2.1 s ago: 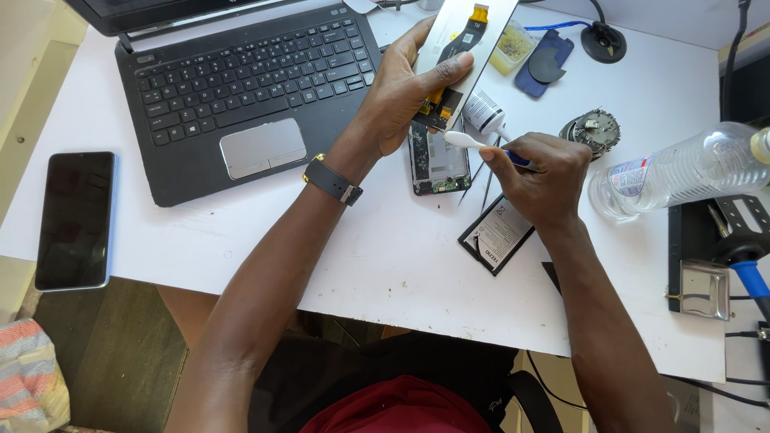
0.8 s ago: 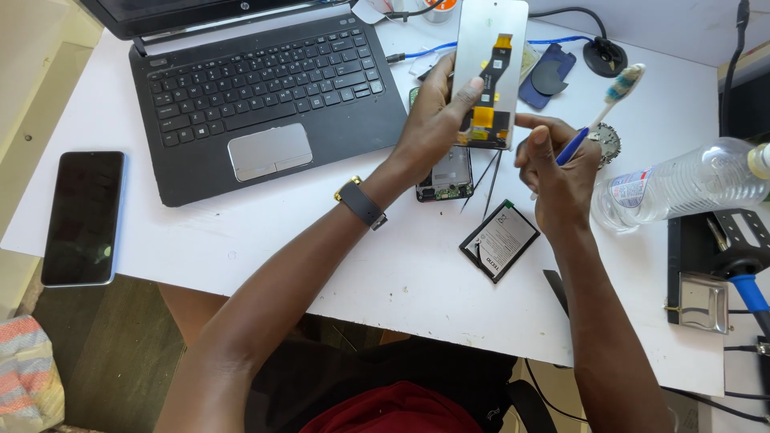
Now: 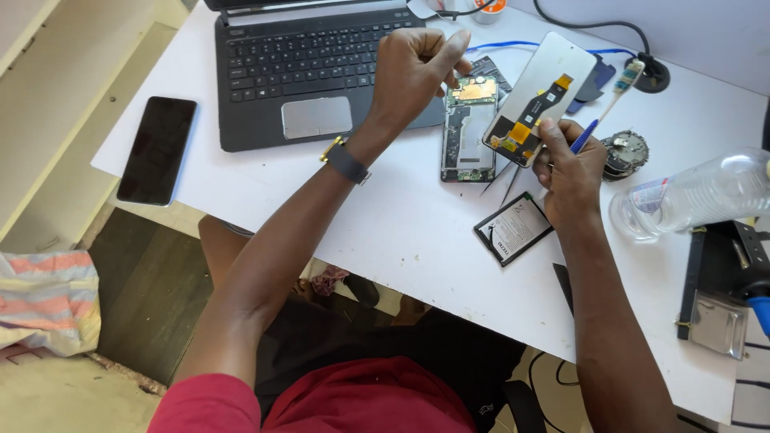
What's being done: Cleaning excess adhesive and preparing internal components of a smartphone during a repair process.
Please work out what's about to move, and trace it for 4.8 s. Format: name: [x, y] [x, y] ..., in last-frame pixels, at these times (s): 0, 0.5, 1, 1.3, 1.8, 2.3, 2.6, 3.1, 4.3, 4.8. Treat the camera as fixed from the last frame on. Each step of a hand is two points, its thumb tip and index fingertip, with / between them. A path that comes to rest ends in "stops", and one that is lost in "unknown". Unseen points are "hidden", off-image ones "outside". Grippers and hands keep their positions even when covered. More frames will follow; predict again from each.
phone screen panel with flex cable: [539, 100] [531, 99] [527, 108] stops
blue and white toothbrush: [591, 129] [583, 127] [579, 134] stops
left hand: [467, 34]/[459, 79] [309, 129]/[326, 105] [332, 144]/[326, 98] [333, 142]/[329, 98] [333, 144]/[329, 102] [333, 143]/[327, 96] [332, 144]/[323, 95] [333, 143]/[318, 96] [321, 133]/[313, 112] [298, 128]/[311, 110]

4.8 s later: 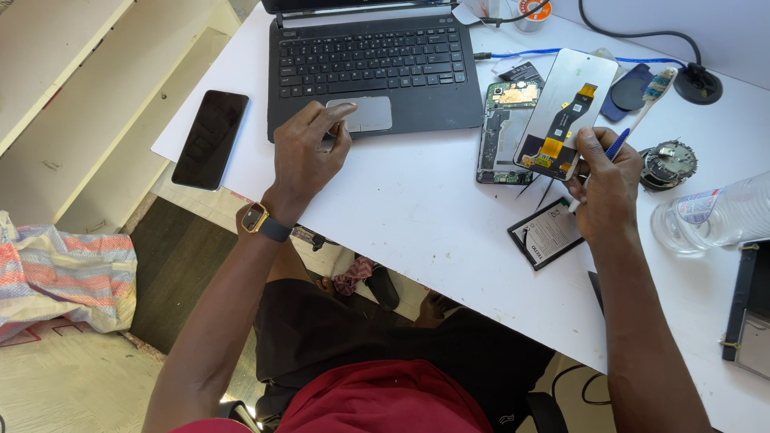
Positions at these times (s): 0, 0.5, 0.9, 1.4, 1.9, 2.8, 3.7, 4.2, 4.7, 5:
phone screen panel with flex cable: [565, 114] [567, 115] [565, 114] [565, 115] [575, 110] [597, 97] [564, 80] [566, 85] [562, 80] [565, 73]
blue and white toothbrush: [621, 140] [621, 139] [620, 139] [620, 139] [630, 139] [643, 138] [616, 136] [602, 139] [598, 146] [604, 154]
left hand: [339, 122]/[354, 104] [338, 121]/[353, 99] [336, 120]/[353, 98] [342, 121]/[357, 96] [479, 111]/[442, 145] [579, 104]/[589, 93] [559, 82]/[563, 71] [559, 82]/[567, 71] [559, 75]/[568, 71] [555, 71]/[565, 63]
right hand: [581, 129]/[574, 140] [583, 129]/[573, 139] [581, 129]/[573, 136] [582, 129]/[573, 140] [590, 129]/[582, 143] [604, 120]/[596, 131] [659, 131]/[580, 133] [633, 126]/[568, 144] [595, 128]/[580, 166] [595, 134]/[583, 174]

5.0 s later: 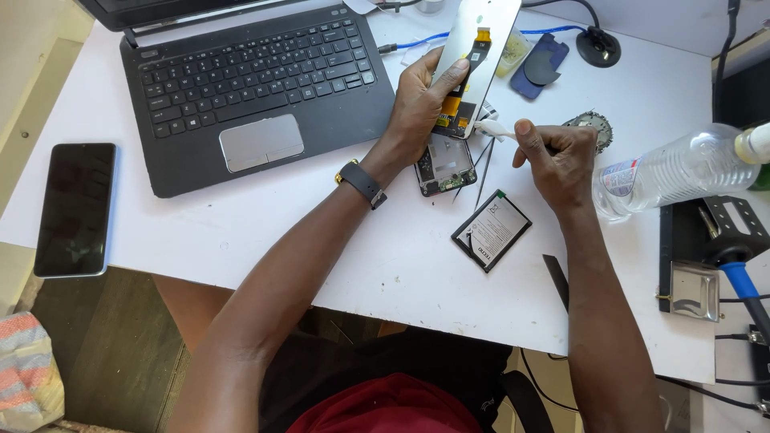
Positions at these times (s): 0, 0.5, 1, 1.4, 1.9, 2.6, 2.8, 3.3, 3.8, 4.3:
phone screen panel with flex cable: [475, 60] [477, 65] [481, 68] [482, 70] [487, 77] [489, 87] [490, 87] [467, 57] [467, 59] [469, 64]
blue and white toothbrush: [529, 141] [517, 145] [510, 154] [514, 151] [545, 120] [561, 115] [591, 104] [613, 117] [584, 125] [528, 130]
left hand: [465, 61]/[473, 47] [470, 65]/[480, 52] [472, 68]/[482, 49] [474, 71]/[485, 57] [477, 74]/[487, 54] [481, 83]/[494, 63] [482, 84]/[499, 72] [465, 51]/[479, 40] [465, 53]/[479, 42] [462, 58]/[476, 39]
right hand: [517, 123]/[512, 162] [501, 129]/[515, 166] [490, 144]/[502, 168] [494, 138]/[504, 162] [532, 106]/[527, 146] [556, 94]/[545, 140] [615, 80]/[564, 121] [624, 87]/[581, 157] [610, 95]/[552, 157] [516, 122]/[510, 147]

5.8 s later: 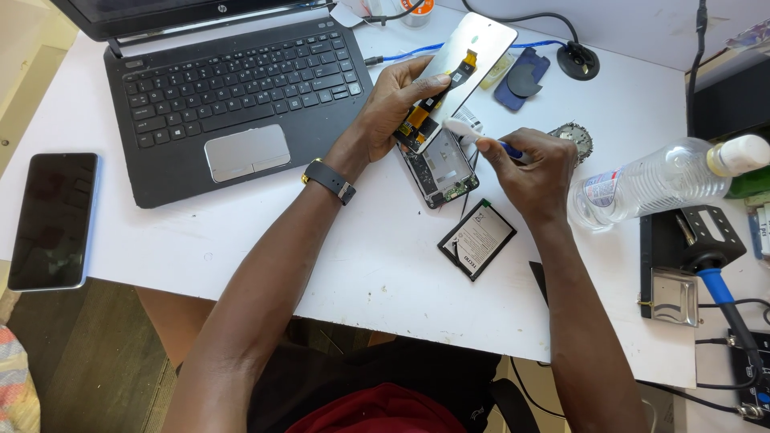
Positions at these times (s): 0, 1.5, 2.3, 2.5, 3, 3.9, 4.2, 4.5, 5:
phone screen panel with flex cable: [455, 82] [459, 117] [479, 67] [451, 63] [430, 53] [438, 60] stops
blue and white toothbrush: [498, 146] [576, 110] [569, 132] [557, 133] [524, 125] [514, 138] [532, 124] [505, 144] [515, 138]
left hand: [445, 80]/[457, 59] [455, 118]/[470, 102] [475, 93]/[482, 85] [454, 70]/[462, 76] [424, 55]/[414, 56] [435, 60]/[442, 72] stops
right hand: [475, 140]/[498, 161] [573, 105]/[530, 126] [509, 126]/[504, 127] [522, 118]/[503, 107] [524, 113]/[501, 159] [504, 126]/[493, 163] [531, 112]/[510, 153] [490, 134]/[484, 159] [502, 127]/[493, 155]

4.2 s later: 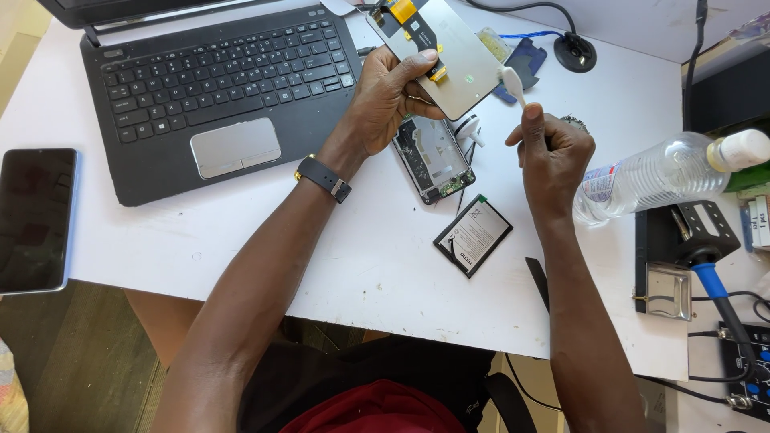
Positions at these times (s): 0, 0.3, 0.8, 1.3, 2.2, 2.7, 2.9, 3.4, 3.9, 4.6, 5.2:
phone screen panel with flex cable: [437, 53] [433, 49] [433, 51] [435, 53] [458, 63] [463, 65] [461, 62] [448, 54] [431, 41] [483, 90] [522, 112]
blue and white toothbrush: [529, 118] [502, 138] [512, 132] [526, 121] [580, 133] [572, 128] [569, 130] [558, 133] [556, 128] [566, 139] [642, 137]
left hand: [435, 55]/[439, 62] [431, 51]/[438, 63] [431, 52]/[441, 59] [433, 54]/[441, 56] [461, 78]/[464, 59] [467, 87]/[465, 64] [466, 82]/[464, 63] [453, 69]/[450, 57] [430, 51]/[428, 43] [444, 58]/[482, 107] [459, 76]/[452, 132]
right hand: [529, 106]/[507, 147] [487, 128]/[481, 154] [499, 121]/[489, 150] [521, 112]/[500, 141] [517, 109]/[517, 108] [512, 109]/[514, 117] [510, 111]/[512, 119] [494, 126]/[497, 132] [507, 117]/[499, 128] [521, 111]/[521, 102] [588, 106]/[581, 113]

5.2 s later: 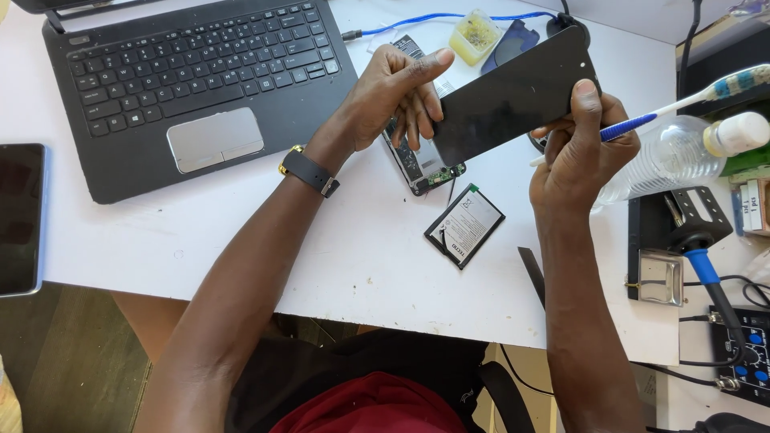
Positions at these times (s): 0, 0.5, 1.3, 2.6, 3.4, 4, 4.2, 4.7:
phone screen panel with flex cable: [514, 97] [504, 110] [477, 135] [453, 167] [466, 140] [515, 84] [499, 52] [364, 14]
blue and white toothbrush: [638, 121] [630, 120] [602, 117] [567, 127] [591, 121] [611, 136] [597, 137] [498, 107]
left hand: [447, 60]/[441, 119] [446, 59]/[441, 117] [442, 63]/[441, 110] [482, 123]/[494, 92] [475, 86]/[488, 44] [500, 129]/[508, 46] [465, 107]/[458, 12] [340, 2]/outside
right hand: [582, 90]/[575, 98] [568, 88]/[558, 107] [536, 98]/[531, 116] [497, 126]/[499, 141] [526, 104]/[529, 133] [568, 101]/[564, 104] [623, 113]/[554, 84] [507, 110]/[516, 85]

